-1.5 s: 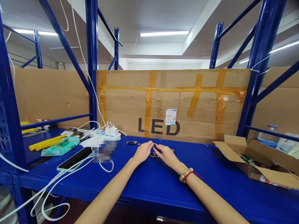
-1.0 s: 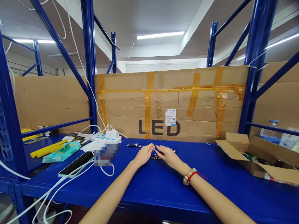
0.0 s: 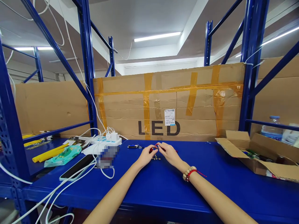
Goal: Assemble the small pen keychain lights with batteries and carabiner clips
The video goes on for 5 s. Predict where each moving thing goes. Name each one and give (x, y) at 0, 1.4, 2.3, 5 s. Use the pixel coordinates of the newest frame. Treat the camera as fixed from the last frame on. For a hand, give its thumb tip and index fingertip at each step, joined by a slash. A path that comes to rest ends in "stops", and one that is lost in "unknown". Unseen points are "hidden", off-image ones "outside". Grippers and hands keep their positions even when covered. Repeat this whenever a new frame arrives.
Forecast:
red pen keychain light: (153, 148) (151, 150) hidden (148, 153)
left hand: (157, 150)/(158, 149) (156, 152)/(156, 152) (150, 153)/(157, 151) unknown
right hand: (158, 146)/(156, 149) (154, 149)/(153, 150) (164, 150)/(162, 152) (167, 146)/(168, 151)

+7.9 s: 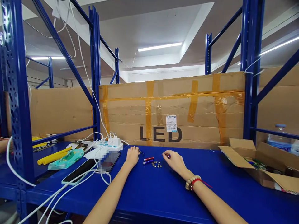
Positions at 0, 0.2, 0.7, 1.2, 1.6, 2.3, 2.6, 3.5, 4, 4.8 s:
black pen keychain light: (144, 149) (147, 148) (156, 154) (157, 153) hidden hidden hidden hidden (151, 155) (152, 155)
left hand: (138, 152)/(139, 152) (146, 150)/(149, 149) (156, 155)/(160, 154) (157, 153)/(160, 153) (155, 152)/(154, 153) (154, 155)/(154, 159) (156, 153)/(155, 158) (154, 154)/(153, 159) (154, 153)/(153, 157) (155, 153)/(154, 156)
right hand: (164, 154)/(163, 157) (160, 156)/(158, 154) (158, 158)/(158, 158) (159, 158)/(159, 159) (158, 158)/(158, 159) (158, 160)/(158, 159) (158, 162)/(156, 159) (156, 158)/(154, 159) (157, 157)/(153, 156) (157, 157)/(154, 156)

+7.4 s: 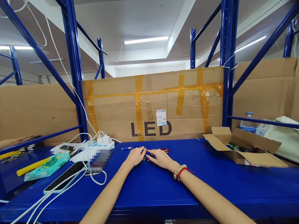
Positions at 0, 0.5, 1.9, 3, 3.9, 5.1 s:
black pen keychain light: hidden hidden hidden (146, 147) (148, 149) (143, 152)
right hand: (148, 156)/(147, 156) (148, 153)/(145, 152) (151, 148)/(150, 152) (161, 142)/(159, 142) (150, 145)/(148, 147) (159, 152)/(156, 153)

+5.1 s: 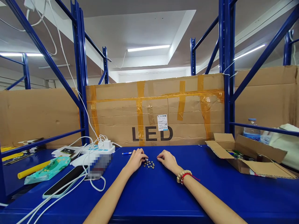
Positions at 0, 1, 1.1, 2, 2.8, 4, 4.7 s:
blue pen keychain light: (127, 153) hidden hidden hidden hidden (131, 153) (148, 150)
left hand: (144, 158)/(149, 158) (129, 155)/(131, 151) (128, 156)/(130, 152) (130, 156)/(130, 153) (130, 156)/(130, 152) (130, 152)/(131, 152) (146, 152)/(149, 149)
right hand: (159, 158)/(157, 159) (159, 157)/(156, 157) (159, 157)/(155, 157) (158, 145)/(164, 154) (152, 151)/(161, 158) (152, 151)/(153, 156) (149, 155)/(149, 150)

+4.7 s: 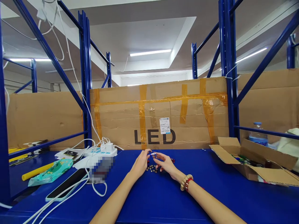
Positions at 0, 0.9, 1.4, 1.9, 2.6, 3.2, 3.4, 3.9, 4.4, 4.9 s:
blue pen keychain light: (151, 154) (148, 159) (150, 157) stops
left hand: (149, 155)/(152, 153) (149, 160)/(151, 161) (150, 155)/(150, 162) (150, 158)/(152, 160) (151, 157)/(151, 161) (149, 156)/(149, 163) (150, 156)/(150, 163) (151, 157)/(151, 164) (152, 157)/(152, 163) (153, 160)/(153, 161)
right hand: (152, 159)/(152, 154) (153, 157)/(151, 158) (152, 160)/(149, 159) (152, 161)/(152, 164) (154, 157)/(154, 166) (152, 160)/(151, 160) (151, 161)/(150, 162) (152, 162)/(153, 167) (155, 156)/(155, 163) (160, 153)/(159, 155)

